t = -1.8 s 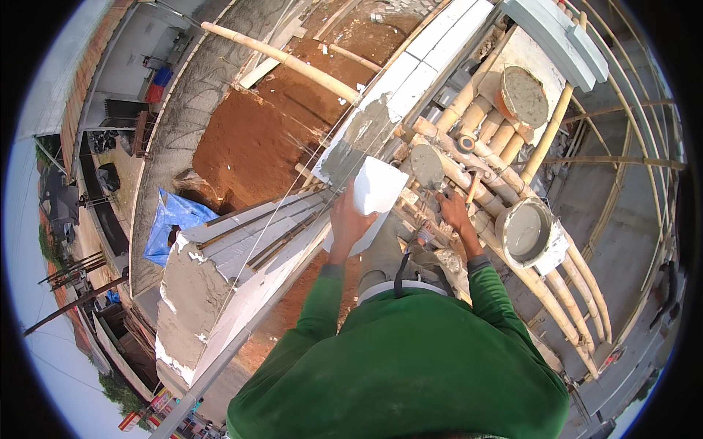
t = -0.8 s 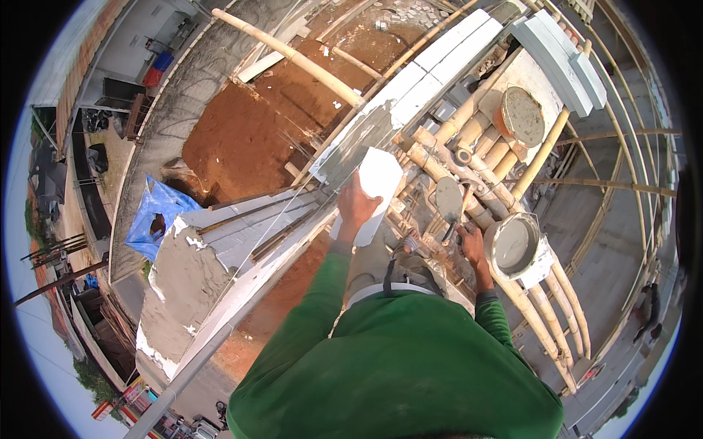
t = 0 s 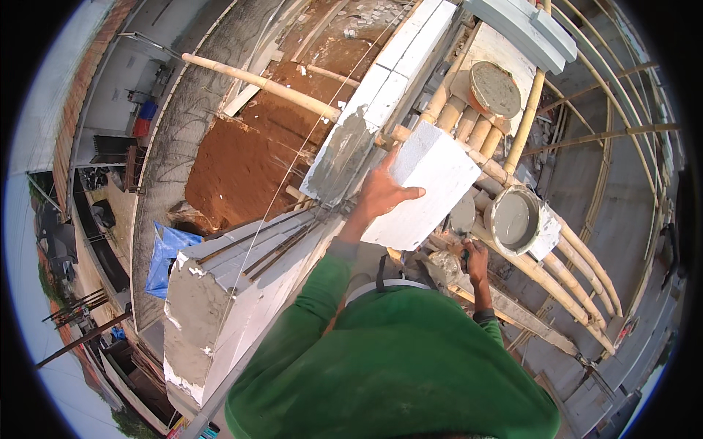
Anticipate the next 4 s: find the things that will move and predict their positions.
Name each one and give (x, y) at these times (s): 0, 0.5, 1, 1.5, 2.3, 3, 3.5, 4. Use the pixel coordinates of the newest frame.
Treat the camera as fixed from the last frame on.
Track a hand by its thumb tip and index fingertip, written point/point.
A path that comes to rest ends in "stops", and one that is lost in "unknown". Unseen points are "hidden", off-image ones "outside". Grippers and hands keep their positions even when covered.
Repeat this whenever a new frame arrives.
white concrete block: (422, 187) (343, 80) (323, 137) (331, 159) stops
green-handled trowel: (462, 219) (472, 235) (467, 226) (459, 227) (458, 226) (447, 211) (442, 206) (433, 202)
left hand: (419, 188)/(394, 142) (339, 74)/(311, 48) (332, 143)/(308, 108) (339, 167)/(317, 134) (344, 168)/(324, 135) (344, 154)/(328, 137) (345, 153)/(332, 137) (346, 153)/(334, 138)
right hand: (467, 240)/(462, 249) (473, 254)/(468, 261) (467, 250)/(464, 261) (461, 250)/(457, 260) (460, 250)/(457, 261) (453, 236)/(451, 247) (449, 231)/(446, 238) (441, 225)/(439, 235)

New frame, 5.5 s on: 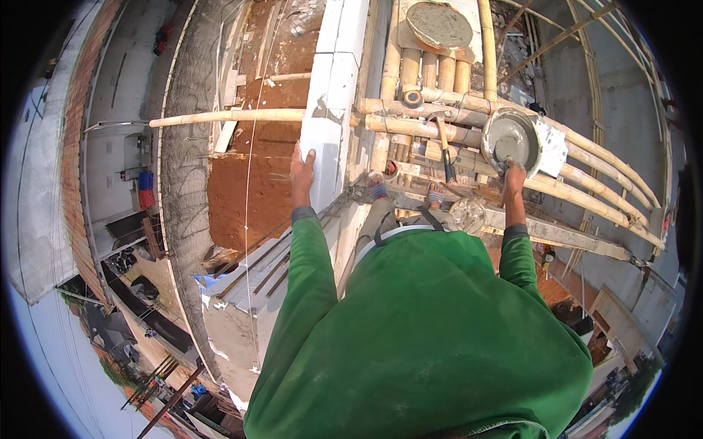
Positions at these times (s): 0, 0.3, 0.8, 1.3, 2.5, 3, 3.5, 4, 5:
green-handled trowel: (509, 151) (507, 150) (504, 151) (504, 151) (504, 167) (515, 185) (489, 190) (435, 184) (345, 198)
left hand: (313, 151)/(300, 141) (314, 152)/(301, 141) (316, 153)/(302, 143) (313, 156)/(302, 145) (474, 155)/(468, 167) (476, 153)/(470, 164) (474, 153)/(472, 164) (352, 145)/(342, 139) (312, 159)/(303, 158)
right hand: (509, 158)/(506, 161) (478, 160)/(482, 147) (351, 190)/(354, 184) (406, 146)/(414, 138) (502, 185)/(505, 190) (500, 216)/(505, 219) (478, 209)/(486, 213) (441, 212)/(448, 209) (346, 197)/(346, 198)

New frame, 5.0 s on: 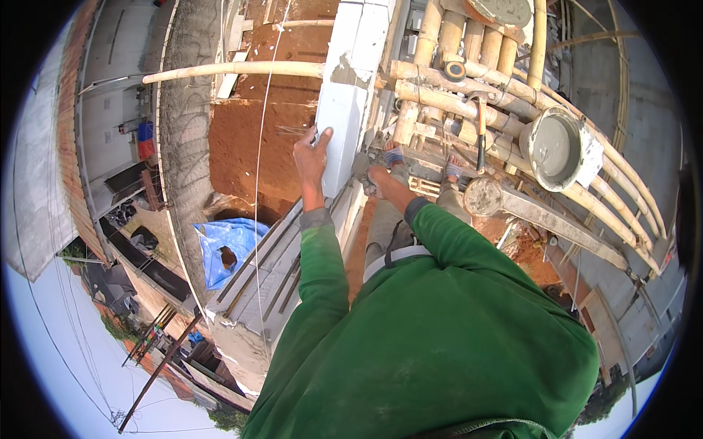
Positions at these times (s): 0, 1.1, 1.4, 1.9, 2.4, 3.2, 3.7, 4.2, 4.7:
white concrete block: (338, 134) (338, 128) (337, 126) (340, 126) (335, 135) (331, 131) (327, 125) (330, 127) (338, 126)
green-handled trowel: (362, 170) (555, 158) (544, 151) (430, 118) (374, 131) (445, 155) (559, 165) (538, 158) (564, 141)
left hand: (331, 130)/(319, 126) (326, 126)/(317, 124) (328, 124)/(317, 121) (331, 126)/(317, 123) (328, 130)/(317, 128) (322, 125)/(311, 123) (318, 121)/(303, 118) (324, 123)/(317, 120) (354, 139)/(332, 124)
right hand: (363, 168)/(363, 170) (532, 184)/(539, 185) (526, 182)/(532, 183) (438, 153)/(443, 150) (383, 135)/(376, 148) (473, 176)/(465, 193) (560, 192)/(562, 197) (545, 157)/(541, 166) (557, 163)/(556, 174)

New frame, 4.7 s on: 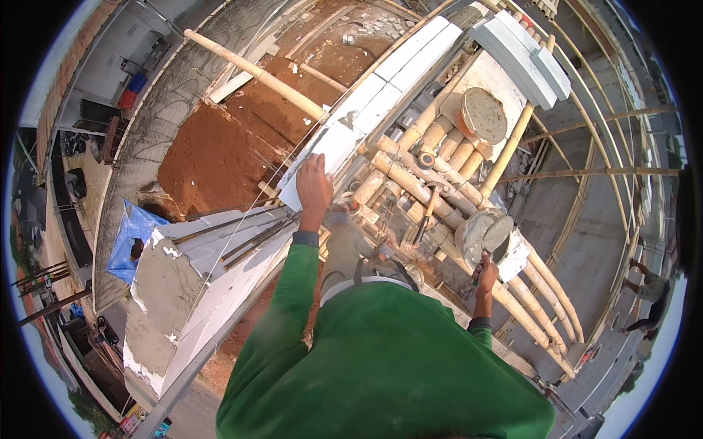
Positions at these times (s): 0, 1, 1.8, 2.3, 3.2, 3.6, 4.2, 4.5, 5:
green-handled trowel: (495, 237) (382, 125) (374, 129) (361, 136) (370, 116) (367, 114) (377, 109) (360, 136) (404, 150)
left hand: (331, 176)/(322, 156) (331, 190)/(326, 162) (330, 199)/(321, 161) (325, 201)/(318, 163) (328, 202)/(320, 162) (332, 201)/(322, 161) stops
right hand: (485, 252)/(482, 261) (397, 147)/(404, 152) (381, 151)/(389, 155) (375, 150)/(381, 153) (379, 131)/(386, 136) (376, 132)/(383, 134) (386, 126)/(394, 126) (379, 149)/(384, 145) (412, 175)/(414, 180)

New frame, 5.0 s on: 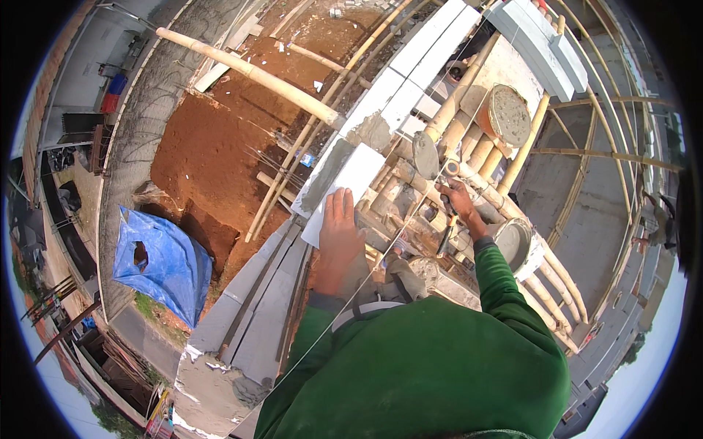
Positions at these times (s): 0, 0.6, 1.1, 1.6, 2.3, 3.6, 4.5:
green-handled trowel: (428, 159) (511, 253) (493, 258) (508, 228) (310, 188) (322, 174) (384, 86)
left hand: (364, 231)/(347, 192) (344, 219)/(333, 180) (342, 210)/(324, 171) (357, 214)/(341, 189) (356, 265)/(347, 256) (351, 259)/(336, 246) (349, 260)/(333, 246)
right hand: (438, 187)/(440, 192) (496, 274)/(501, 274) (494, 255)/(489, 259) (500, 255)/(501, 264) (335, 177)/(330, 163) (336, 158)/(338, 150) (410, 86)/(416, 81)

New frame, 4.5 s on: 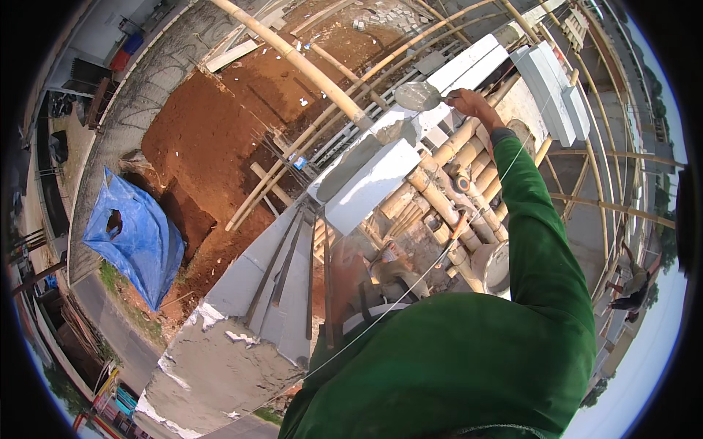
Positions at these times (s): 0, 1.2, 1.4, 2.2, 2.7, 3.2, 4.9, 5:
green-handled trowel: (421, 97) (504, 280) (524, 261) (379, 137) (411, 84) (509, 264) hidden hidden
left hand: (359, 253)/(343, 237) (357, 262)/(351, 252) (368, 265)/(361, 252) (371, 226)/(369, 205) (370, 224)/(367, 203) (378, 231)/(378, 209) unknown
right hand: (445, 102)/(449, 100) (495, 291)/(489, 293) (511, 278)/(506, 281) (399, 128)/(393, 121) (439, 110)/(442, 104) (487, 278)/(493, 278) (543, 177)/(544, 181) (565, 152)/(564, 157)

